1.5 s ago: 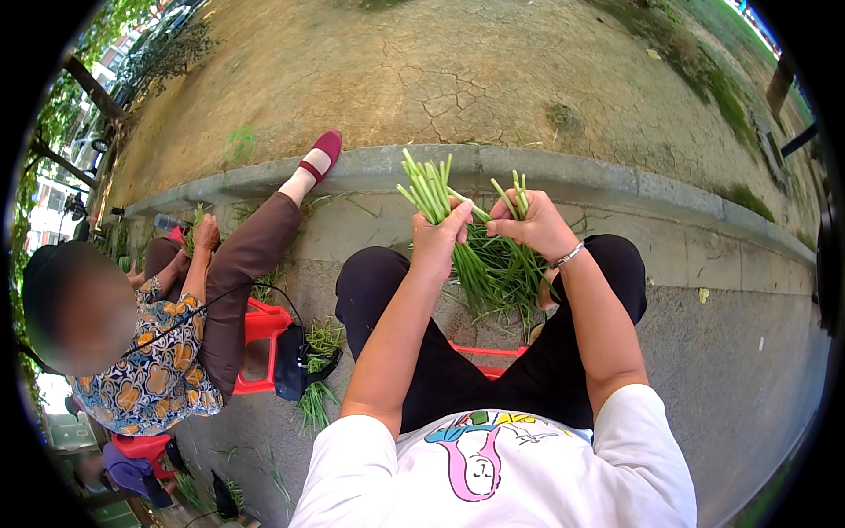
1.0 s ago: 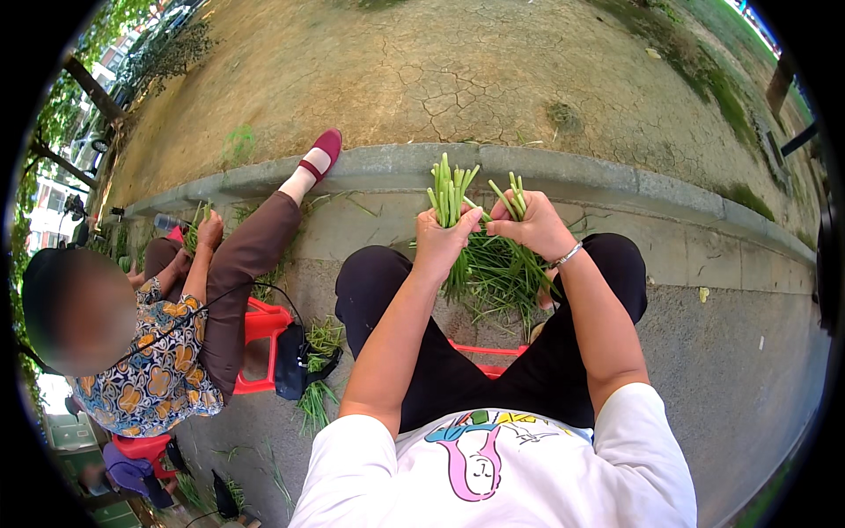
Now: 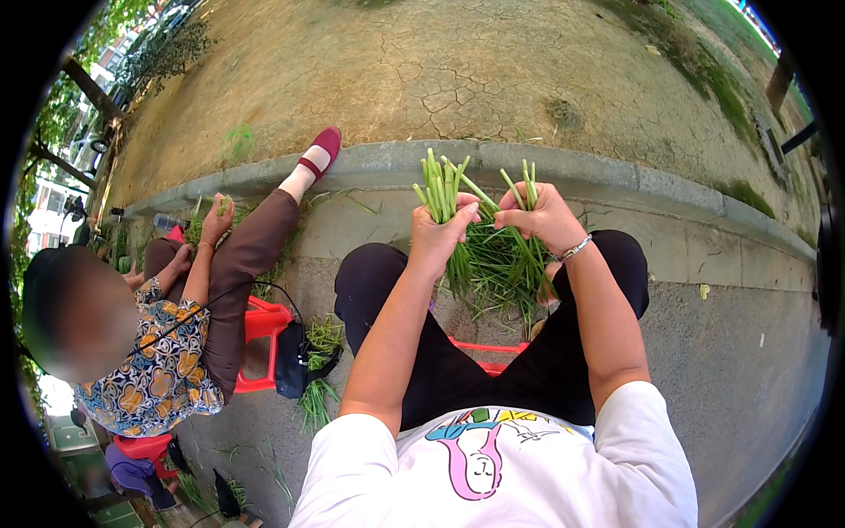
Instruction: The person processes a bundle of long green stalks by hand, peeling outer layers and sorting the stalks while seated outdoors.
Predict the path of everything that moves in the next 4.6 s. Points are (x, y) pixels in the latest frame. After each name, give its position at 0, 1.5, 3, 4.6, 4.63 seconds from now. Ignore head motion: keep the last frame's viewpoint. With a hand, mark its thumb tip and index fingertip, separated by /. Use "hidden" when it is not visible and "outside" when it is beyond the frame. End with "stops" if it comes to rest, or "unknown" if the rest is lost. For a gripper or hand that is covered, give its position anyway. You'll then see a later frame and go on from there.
bunch of long green stalks: (444, 211) (405, 220) (454, 215) (450, 229) (449, 230)
bunch of long green stalks: (529, 211) (553, 209) (517, 217) (510, 222) (509, 224)
left hand: (473, 207)/(474, 202) (399, 185)/(400, 184) (478, 219)/(477, 223) (465, 207)/(470, 214) (464, 206)/(470, 213)
right hand: (501, 215)/(504, 212) (531, 211)/(536, 208) (490, 226)/(494, 223) (490, 204)/(483, 226) (490, 205)/(483, 228)

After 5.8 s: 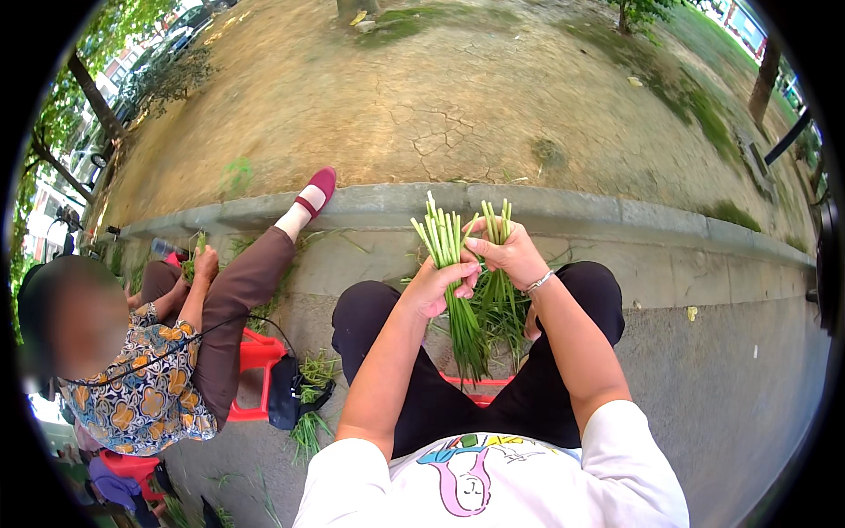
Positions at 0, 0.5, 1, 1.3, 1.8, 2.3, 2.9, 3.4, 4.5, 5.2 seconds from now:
bunch of long green stalks: (452, 271) (441, 255) (420, 254) (418, 256) (405, 274) (350, 263) (456, 241) (449, 248) (447, 261) (450, 263)
bunch of long green stalks: (499, 251) (503, 243) (521, 235) (525, 233) (545, 234) (586, 225) (537, 228) (514, 242) stops
left hand: (473, 263)/(473, 266) (466, 250)/(472, 233) (445, 237)/(456, 239) (436, 236)/(446, 237) (422, 268)/(430, 273) (329, 232)/(337, 232) (488, 248)/(486, 238) (479, 255)/(480, 247) (474, 258)/(476, 251) (474, 261)/(477, 256)
right hand: (471, 237)/(472, 237) (473, 235)/(476, 242) (490, 221)/(494, 227) (495, 216)/(499, 222) (532, 201)/(536, 208) (597, 183)/(599, 191) (509, 211)/(518, 220) (486, 243)/(493, 245) (485, 238)/(487, 244) (487, 234)/(489, 236)

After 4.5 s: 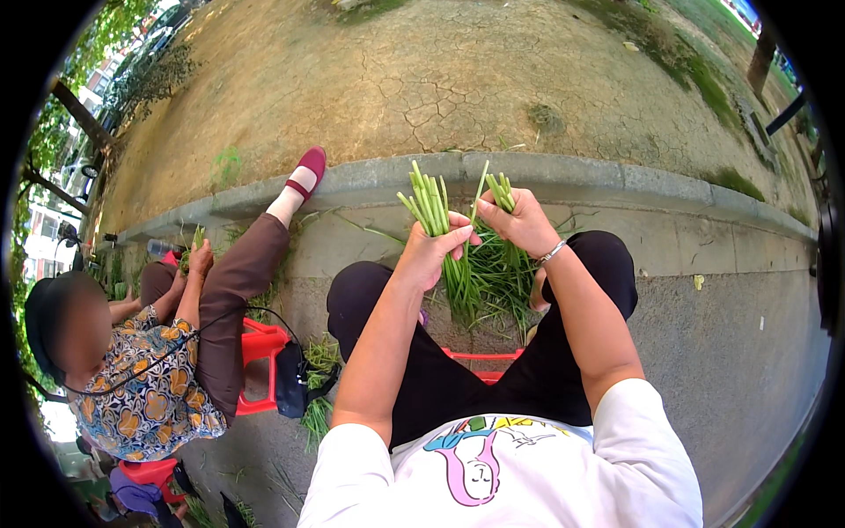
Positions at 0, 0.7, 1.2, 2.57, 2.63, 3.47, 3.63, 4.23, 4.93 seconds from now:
bunch of long green stalks: (508, 215) (508, 216) (508, 213) (530, 204) (534, 200) (515, 214) (508, 216) (523, 207) (506, 223)
left hand: (469, 231)/(470, 224) (468, 234)/(471, 229) (472, 237)/(469, 229) (472, 236)/(469, 230) (471, 236)/(469, 230) (473, 241)/(474, 234) (472, 239)/(471, 231) (466, 235)/(463, 226) (471, 251)/(465, 232)
right hand: (479, 209)/(481, 215) (480, 205)/(483, 207) (481, 202)/(489, 211) (514, 173)/(510, 177) (523, 166)/(517, 169) (486, 198)/(487, 205) (479, 211)/(485, 216) (499, 186)/(498, 192) (486, 197)/(486, 208)

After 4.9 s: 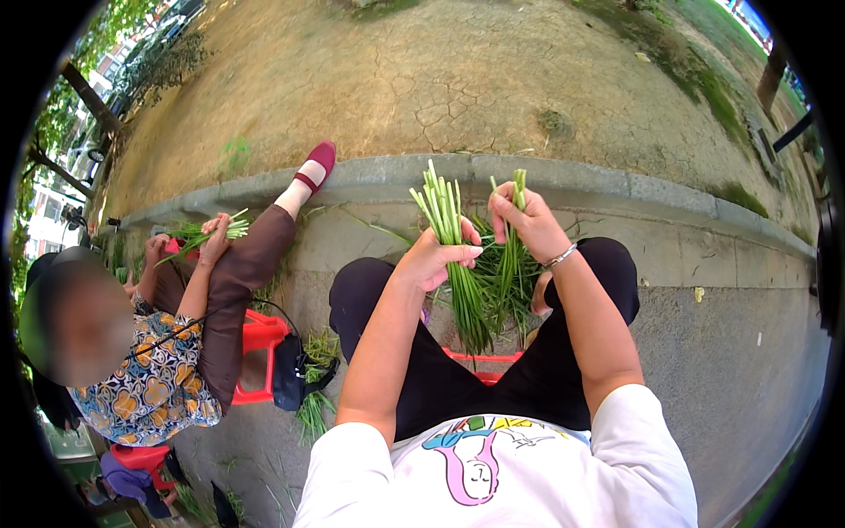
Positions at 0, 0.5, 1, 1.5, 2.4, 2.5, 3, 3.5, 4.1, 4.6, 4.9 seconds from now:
bunch of long green stalks: (453, 247) (458, 250) (455, 247) (442, 235) (415, 228) (414, 227) (426, 231) (471, 235) (494, 258) (464, 261) (470, 237)
bunch of long green stalks: (514, 224) (510, 221) (536, 206) (561, 195) (586, 201) (588, 201) (596, 201) (609, 224) (557, 233) (545, 248) (531, 250)
left hand: (477, 250)/(472, 232) (480, 250)/(486, 235) (478, 241)/(483, 232) (463, 237)/(469, 233) (433, 209)/(437, 206) (435, 207)/(436, 204) (449, 215)/(453, 212) (498, 233)/(502, 229) (520, 265)/(526, 250) (489, 259)/(488, 243) (502, 234)/(501, 228)
right hand: (495, 199)/(494, 209) (482, 204)/(482, 212) (516, 182)/(510, 187) (560, 164)/(551, 167) (595, 161)/(590, 163) (599, 160)/(593, 162) (600, 163)/(591, 163) (606, 194)/(598, 199) (542, 209)/(536, 217) (529, 222)/(521, 232) (517, 230)/(517, 237)

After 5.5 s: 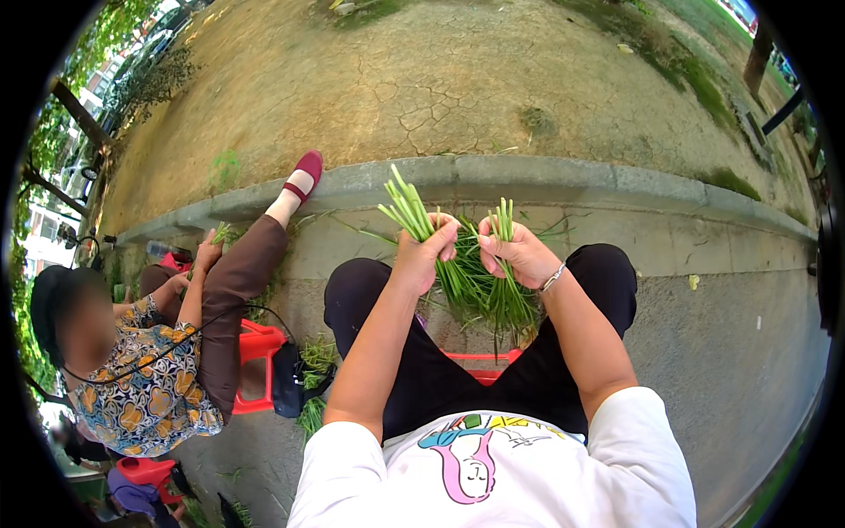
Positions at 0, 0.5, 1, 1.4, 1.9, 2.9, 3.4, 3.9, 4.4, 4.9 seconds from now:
bunch of long green stalks: (426, 238) (425, 243) (450, 259) (447, 261) (449, 259) (435, 256) (413, 251) (413, 253) (426, 263) (455, 269)
bunch of long green stalks: (506, 255) (495, 260) (494, 248) (509, 237) (529, 225) (584, 212) (596, 209) (589, 212) (574, 216) (493, 246)
left hand: (453, 224)/(453, 224) (453, 230)/(453, 235) (475, 261)/(475, 223) (471, 251)/(478, 244) (477, 262)/(477, 260) (461, 263)/(461, 262) (437, 244)/(438, 241) (439, 244)/(441, 240) (449, 254)/(451, 244) (475, 276)/(474, 268)
right hand: (482, 238)/(483, 240) (474, 246)/(469, 249) (468, 237)/(467, 244) (484, 221)/(488, 224) (510, 199)/(505, 203) (615, 168)/(601, 170) (634, 172)/(621, 172) (638, 174)/(624, 174) (595, 170)/(582, 179) (463, 248)/(462, 247)

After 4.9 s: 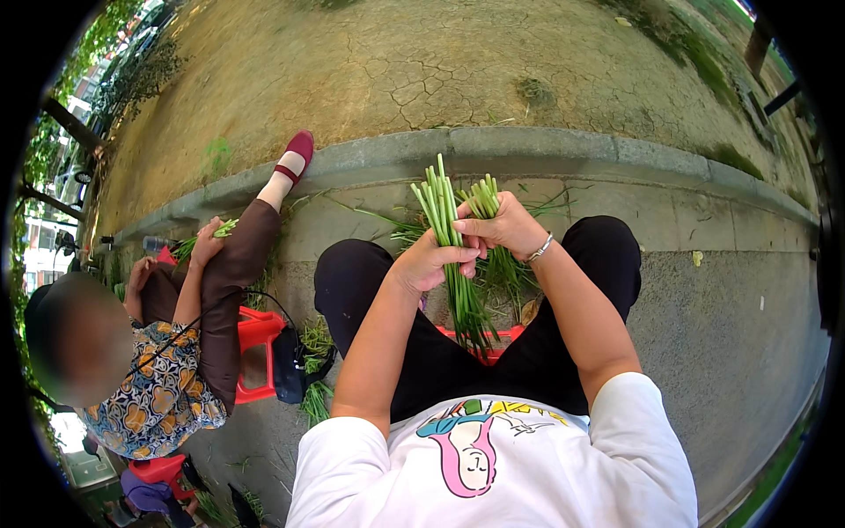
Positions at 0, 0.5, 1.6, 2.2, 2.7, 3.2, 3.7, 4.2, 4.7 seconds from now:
bunch of long green stalks: (452, 246) (446, 245) (428, 238) (424, 228) (452, 242) stops
bunch of long green stalks: (491, 220) (511, 210) (553, 184) (573, 183) (520, 200) (505, 212) (512, 208) (517, 205) (536, 193)
left hand: (473, 252)/(472, 244) (467, 235)/(470, 230) (453, 229)/(460, 226) (451, 230)/(455, 227) (477, 241)/(481, 241) stops
right hand: (459, 223)/(458, 222) (489, 188)/(492, 191) (568, 138)/(553, 145) (594, 137)/(582, 144) (512, 167)/(506, 183) (479, 204)/(483, 205) (487, 193)/(487, 194) (492, 186)/(484, 189) (529, 161)/(513, 164)

